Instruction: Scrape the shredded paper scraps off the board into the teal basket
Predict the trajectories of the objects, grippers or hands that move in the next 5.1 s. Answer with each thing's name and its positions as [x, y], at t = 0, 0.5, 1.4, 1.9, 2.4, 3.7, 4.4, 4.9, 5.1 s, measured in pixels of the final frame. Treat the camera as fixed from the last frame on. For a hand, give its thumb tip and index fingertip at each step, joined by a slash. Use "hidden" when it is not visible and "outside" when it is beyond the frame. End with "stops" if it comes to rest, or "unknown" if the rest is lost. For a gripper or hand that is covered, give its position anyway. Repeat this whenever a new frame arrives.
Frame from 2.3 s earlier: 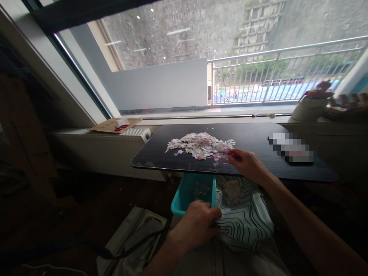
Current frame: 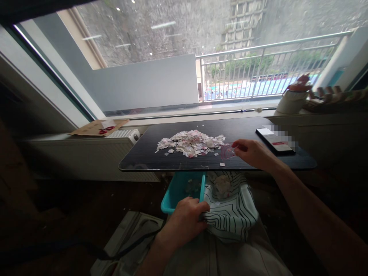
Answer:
translucent pink plastic scraper: [228, 152] [230, 159] [226, 149] [216, 152] [221, 147] [211, 145] [205, 151] [212, 152] [219, 153]
bin lined with striped bag: [230, 207] [228, 206] [234, 207] [239, 207] [238, 206] [232, 205] stops
left hand: [203, 221]/[207, 216] [202, 219]/[206, 215] [209, 219]/[211, 214] [215, 220]/[214, 213] [212, 221]/[212, 215] [207, 222]/[209, 216] stops
right hand: [235, 151]/[232, 149] [237, 155]/[233, 154] [234, 149]/[231, 147] [224, 154]/[221, 151] [229, 147]/[227, 144] [220, 148]/[216, 146] [214, 151]/[211, 150] [223, 151]/[220, 148] [226, 154]/[224, 151]

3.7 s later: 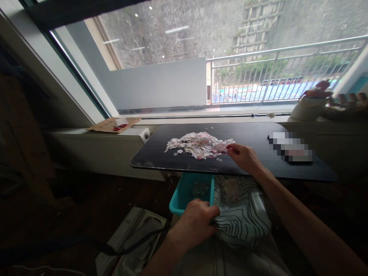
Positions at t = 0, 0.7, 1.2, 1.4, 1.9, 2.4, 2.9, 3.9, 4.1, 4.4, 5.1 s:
translucent pink plastic scraper: [221, 148] [215, 153] [222, 154] [230, 156] [217, 163] [219, 157] [215, 159] [229, 152] [223, 152] [221, 151] [237, 160]
teal plastic basket: [193, 192] [193, 193] [194, 193] [195, 193] [196, 193] [196, 193] [196, 193] [194, 192] [193, 192] [193, 192] [203, 192]
bin lined with striped bag: [241, 211] [242, 212] [243, 212] [244, 212] [246, 211] [245, 211] [245, 212] [242, 210] [241, 212] [239, 211] [254, 214]
left hand: [215, 225]/[217, 219] [214, 225]/[217, 219] [215, 225]/[217, 219] [216, 225]/[217, 220] [220, 226]/[218, 220] [219, 227]/[218, 220] [219, 227]/[218, 220] [214, 225]/[216, 220] [212, 224]/[215, 221] [212, 224]/[215, 221] [225, 230]/[223, 221]
right hand: [230, 152]/[227, 149] [224, 154]/[221, 152] [234, 155]/[230, 152] [237, 158]/[235, 155] [227, 165]/[225, 162] [227, 160]/[224, 157] [224, 162]/[222, 160] [236, 153]/[233, 150] [233, 154]/[229, 151] [232, 152]/[229, 150] [246, 164]/[243, 160]

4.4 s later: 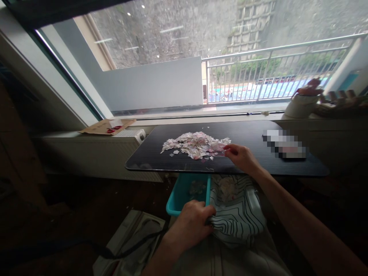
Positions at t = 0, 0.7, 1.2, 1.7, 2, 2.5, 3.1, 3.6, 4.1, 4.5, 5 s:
translucent pink plastic scraper: [217, 150] [233, 159] [221, 157] [219, 157] [213, 158] [210, 165] [211, 163] [213, 158] [213, 158] [213, 156] [214, 154]
teal plastic basket: [190, 193] [200, 193] [204, 190] [203, 190] stops
bin lined with striped bag: [236, 210] [251, 212] [256, 214] [254, 214] [252, 212] [249, 210] stops
left hand: [209, 224]/[212, 221] [223, 229]/[221, 220] [228, 224]/[225, 216] [226, 224]/[223, 216] [225, 224]/[222, 214] stops
right hand: [228, 152]/[225, 149] [242, 162]/[239, 159] [230, 160]/[228, 159] [227, 159]/[224, 159] [222, 158]/[220, 159] [219, 165]/[216, 165] [221, 162]/[219, 163] [223, 160]/[221, 159] stops

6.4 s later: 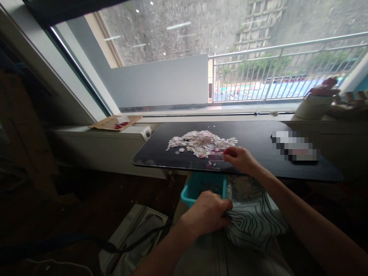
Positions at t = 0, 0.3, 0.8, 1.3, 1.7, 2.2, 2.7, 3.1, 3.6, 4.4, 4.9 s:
translucent pink plastic scraper: [217, 155] [216, 155] [229, 148] [221, 151] [223, 150] [226, 151] [223, 157] [218, 155] [217, 161] [214, 164] [190, 157]
teal plastic basket: [205, 189] [205, 189] [205, 189] [206, 189] [206, 189] [206, 189] [206, 189] [202, 188] [198, 189] [198, 188] [173, 189]
bin lined with striped bag: [255, 212] [255, 212] [256, 212] [256, 212] [256, 212] [256, 212] [257, 212] [253, 211] [247, 211] [246, 210] [219, 206]
left hand: [228, 223]/[226, 213] [228, 223]/[226, 213] [229, 224]/[227, 213] [228, 224]/[228, 213] [229, 224]/[228, 214] [229, 224]/[227, 213] [229, 224]/[228, 212] [225, 223]/[223, 212] [221, 221]/[218, 213] [219, 221]/[217, 213] [195, 213]/[195, 208]
right hand: [226, 156]/[224, 155] [225, 156]/[223, 156] [235, 151]/[234, 150] [228, 154]/[226, 153] [230, 153]/[229, 152] [233, 152]/[232, 151] [231, 157]/[230, 156] [227, 157]/[225, 155] [226, 163]/[225, 162] [223, 165]/[221, 165] [199, 158]/[196, 158]

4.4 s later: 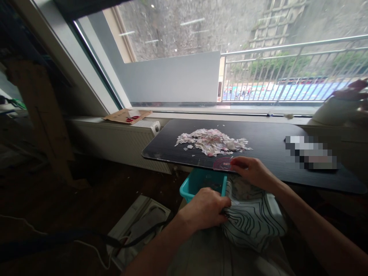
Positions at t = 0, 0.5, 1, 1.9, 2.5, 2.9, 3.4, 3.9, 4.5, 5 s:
translucent pink plastic scraper: [223, 163] [199, 154] [195, 162] [236, 158] [240, 150] [239, 153] [234, 152] [240, 152] [235, 152] [236, 150]
teal plastic basket: [204, 186] [180, 184] [181, 183] [195, 185] [199, 186] stops
bin lined with striped bag: [254, 212] [225, 205] [225, 204] [241, 210] [245, 211] stops
left hand: [225, 220]/[223, 212] [201, 209]/[201, 205] [202, 207]/[201, 203] [213, 212]/[214, 210] [219, 214]/[219, 212] stops
right hand: [232, 165]/[229, 165] [207, 156]/[204, 156] [202, 162]/[199, 163] [247, 162]/[243, 161] [248, 154]/[245, 152] [247, 155]/[244, 153] [243, 156]/[240, 154] [246, 155]/[242, 153] [243, 156]/[240, 154] [243, 154]/[239, 152]

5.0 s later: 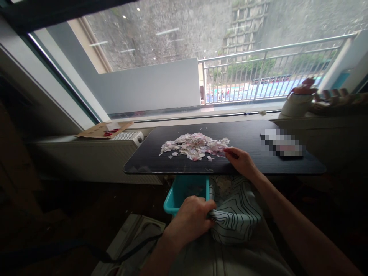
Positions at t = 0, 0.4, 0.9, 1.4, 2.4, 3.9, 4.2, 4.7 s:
translucent pink plastic scraper: [219, 151] [218, 149] [221, 149] [225, 150] [228, 154] [230, 154] [228, 154] [226, 154]
right hand: [226, 154]/[222, 152] [226, 152]/[222, 150] [228, 153]/[225, 151] [232, 152]/[228, 149] [236, 153]/[232, 154] [239, 151]/[235, 153] [237, 152]/[234, 153] [236, 154]/[232, 154]

